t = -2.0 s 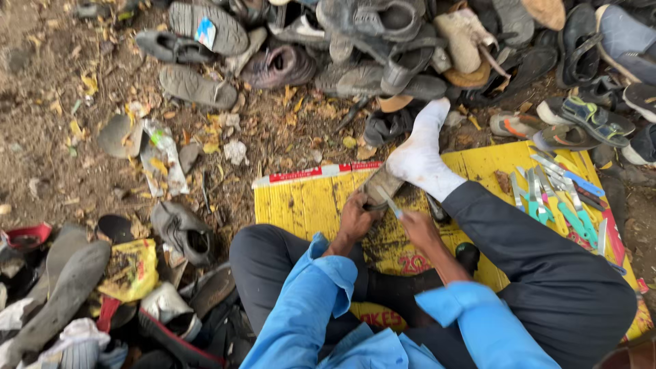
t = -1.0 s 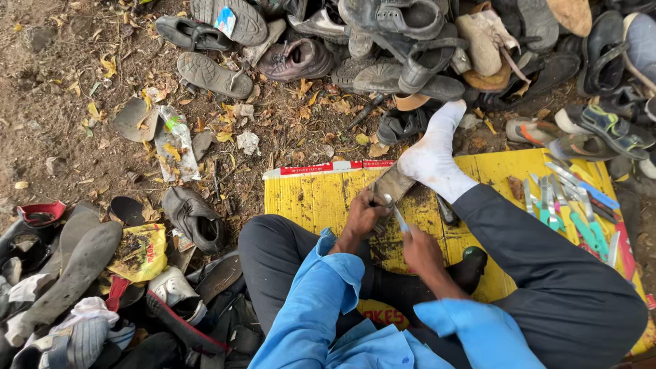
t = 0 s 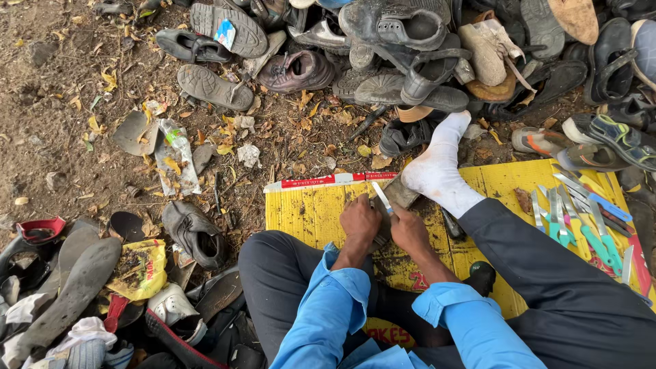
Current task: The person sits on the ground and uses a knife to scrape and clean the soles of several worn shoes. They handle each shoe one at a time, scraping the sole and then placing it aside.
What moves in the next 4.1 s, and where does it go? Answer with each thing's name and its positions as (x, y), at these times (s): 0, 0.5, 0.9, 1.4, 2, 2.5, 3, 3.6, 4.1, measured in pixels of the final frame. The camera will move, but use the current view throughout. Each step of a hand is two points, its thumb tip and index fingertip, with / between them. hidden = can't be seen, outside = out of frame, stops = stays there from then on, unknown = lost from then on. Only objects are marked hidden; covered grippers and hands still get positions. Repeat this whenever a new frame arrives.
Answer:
knife with blue handle: (386, 204) (388, 214) (383, 219) (377, 221) (410, 226) (392, 237) (395, 251) (382, 235) (378, 253)
worn grey-brown sandal sole: (393, 202) (392, 203) (389, 203) (385, 213) (389, 207) (390, 204) (388, 203) stops
left hand: (375, 207)/(366, 200) (373, 209)/(367, 205) (370, 206)/(363, 205) (358, 207)/(350, 205) (385, 233)/(386, 225) (379, 237)/(383, 231) (375, 239)/(382, 230) (376, 238)/(379, 234) (380, 232)/(372, 227)
right hand: (391, 213)/(390, 202) (392, 231)/(392, 220) (388, 236)/(386, 223) (384, 234)/(380, 221) (413, 238)/(413, 222) (396, 246)/(398, 242) (397, 264)/(400, 260) (384, 256)/(387, 251) (378, 261)/(382, 260)

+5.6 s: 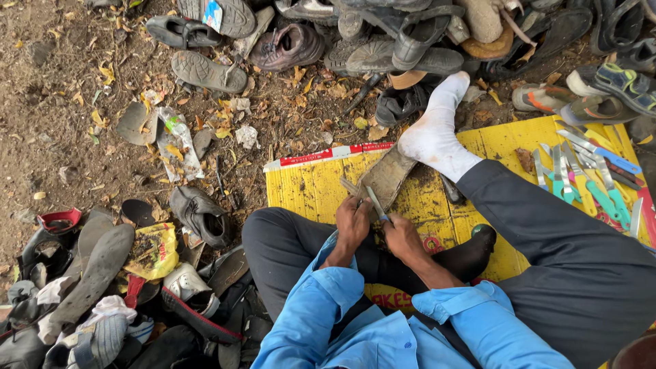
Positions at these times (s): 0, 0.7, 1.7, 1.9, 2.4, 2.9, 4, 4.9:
knife with blue handle: (379, 210) (383, 218) (385, 241) (387, 238) (367, 189) (375, 203) (353, 187) (413, 206)
thin brown strap piece: (352, 190) (353, 188) (359, 196) (358, 191) (350, 181) (355, 185) (346, 191) (261, 217)
left hand: (368, 201)/(366, 206) (368, 203)/(365, 209) (357, 202)/(363, 206) (349, 192)/(354, 201) (344, 180)/(336, 180) (341, 185)/(342, 183) (333, 202)/(327, 203) (326, 209)/(310, 194)
right hand: (383, 220)/(386, 225) (387, 231)/(389, 238) (390, 250)/(394, 248) (390, 243)/(394, 243) (372, 197)/(371, 189) (380, 217)/(384, 218) (363, 195)/(361, 190) (420, 224)/(419, 208)

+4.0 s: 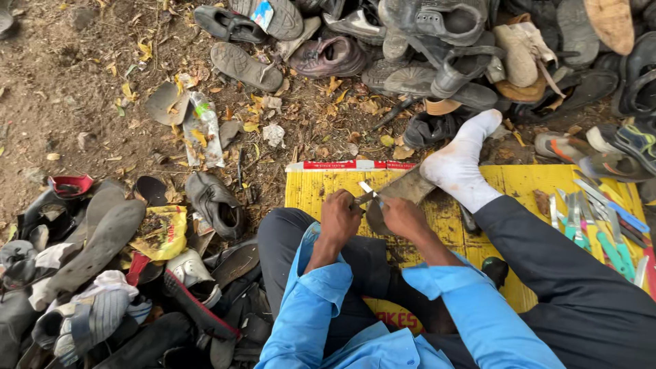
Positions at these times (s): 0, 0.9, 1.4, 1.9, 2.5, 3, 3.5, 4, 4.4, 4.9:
knife with blue handle: (374, 196) (431, 224) (451, 217) (428, 216) (411, 226) (409, 226) (422, 194) (453, 198) (439, 228) (427, 229)
worn grey-brown sandal sole: (400, 195) (406, 200) (411, 206) outside hidden hidden hidden hidden hidden hidden
thin brown strap piece: (362, 200) (272, 213) (275, 183) stops
dark brown sandal with grey tread: (246, 67) (246, 67) (246, 67) (246, 67) (233, 51) (293, 109) (366, 168) (402, 195) stops
dark sandal straps: hidden hidden hidden hidden hidden (296, 62) (371, 142) (420, 181) (422, 183) (426, 180)
left hand: (356, 206)/(350, 207) (343, 213)/(330, 197) (387, 217)/(385, 225) (128, 113)/(119, 109) (275, 73)/(276, 54) (303, 121)/(277, 102) (382, 183)/(362, 153) (421, 220)/(415, 191) (415, 206)/(412, 202) (412, 207)/(411, 200)
right hand: (383, 205)/(381, 200) (435, 242)/(435, 227) (452, 236)/(452, 224) (428, 231)/(431, 219) (409, 230)/(414, 218) (410, 241)/(416, 228) (420, 207)/(425, 198) (452, 216)/(452, 204) (445, 239)/(444, 230) (431, 240)/(431, 231)

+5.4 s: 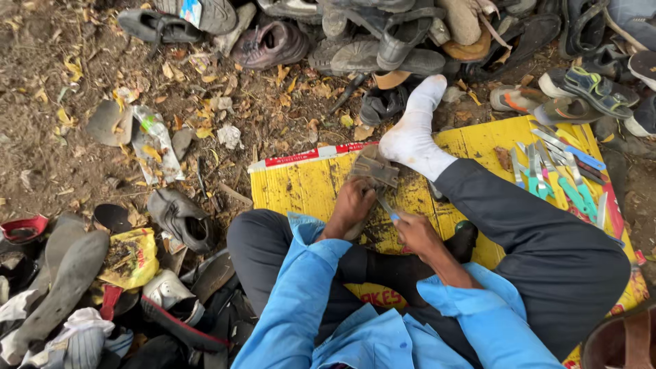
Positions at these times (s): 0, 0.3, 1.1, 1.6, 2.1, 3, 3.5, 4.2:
knife with blue handle: (391, 212) (383, 209) (403, 209) (417, 192) (420, 188) (398, 180) (381, 209) (387, 175)
dark sandal straps: (375, 171) (368, 173) (324, 179) (314, 170) stops
left hand: (373, 193)/(369, 190) (371, 193)/(368, 192) (327, 174)/(331, 176) (383, 182)/(387, 156) (384, 174)/(380, 160) (385, 168)/(381, 167) (372, 152)/(377, 151) (361, 152)/(362, 149)
right hand: (395, 221)/(391, 215) (392, 222)/(389, 215) (405, 225)/(402, 216) (417, 209)/(418, 198) (421, 207)/(421, 193) (404, 191)/(405, 181) (390, 210)/(392, 206) (389, 186)/(391, 174)

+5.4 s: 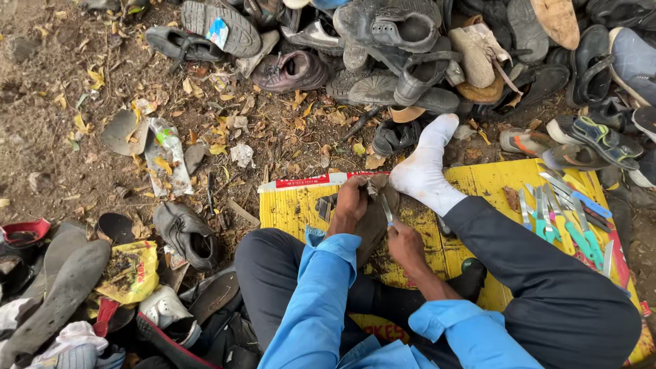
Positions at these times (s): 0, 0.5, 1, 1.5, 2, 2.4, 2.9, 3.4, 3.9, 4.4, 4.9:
knife with blue handle: (388, 215) (384, 196) (373, 208) (373, 194) (364, 203) (370, 226) (366, 235) (393, 223) (417, 214) (418, 209) (394, 217)
dark brown sandal with grey tread: (374, 217) (372, 215) (373, 215) (369, 217) (369, 217) (369, 219) (369, 219) (369, 219) (373, 211) (259, 170) hidden
dark sandal straps: (325, 207) (325, 207) (325, 207) (325, 207) (325, 207) (325, 207) (327, 220) (59, 308) hidden hidden hidden
left hand: (362, 178)/(365, 176) (362, 178)/(366, 176) (341, 171)/(350, 171) (343, 167)/(345, 170) (343, 165)/(344, 175) (326, 155)/(326, 157) (344, 195)/(332, 197) (79, 327)/(65, 306) (378, 249)/(355, 209) (247, 206)/(230, 168) (316, 125)/(312, 100)
right hand: (390, 230)/(391, 220) (384, 205)/(386, 196) (373, 219)/(374, 209) (375, 200)/(374, 192) (373, 214)/(372, 209) (375, 237)/(374, 231) (371, 247)/(372, 245) (397, 238)/(396, 228) (420, 231)/(419, 219) (420, 227)/(420, 210) (398, 233)/(401, 214)

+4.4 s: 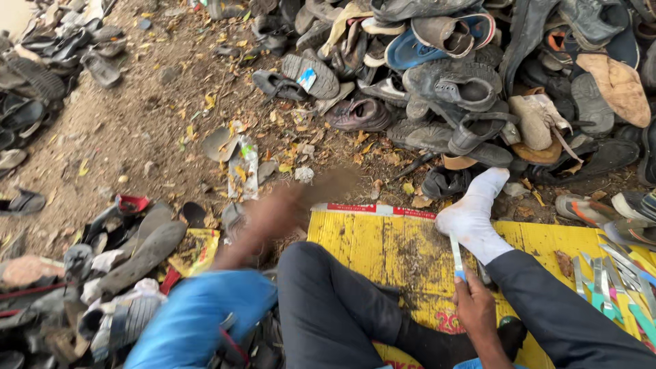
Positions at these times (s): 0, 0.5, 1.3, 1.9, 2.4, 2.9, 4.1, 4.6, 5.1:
knife with blue handle: (458, 262) (432, 267) (436, 260) (447, 273) (444, 263) (431, 247) (411, 232) (403, 235) (388, 278)
tan sandal with grey tread: (458, 145) (458, 145) (392, 213) (387, 223) (403, 249) (405, 252) (394, 256) stops
left hand: (301, 217)/(295, 184) (373, 165)/(374, 144) (367, 227)/(372, 234) (405, 230)/(393, 208) (417, 251)/(415, 250) (420, 258)/(415, 252) (388, 220)/(387, 237) (386, 223)/(382, 237) (372, 253)/(371, 255)
right hand: (457, 281)/(460, 264) (434, 284)/(440, 266) (436, 277)/(442, 262) (446, 289)/(452, 274) (444, 278)/(448, 268) (436, 256)/(436, 245) (415, 240)/(416, 238) (408, 249)/(407, 237) (399, 290)/(399, 284)

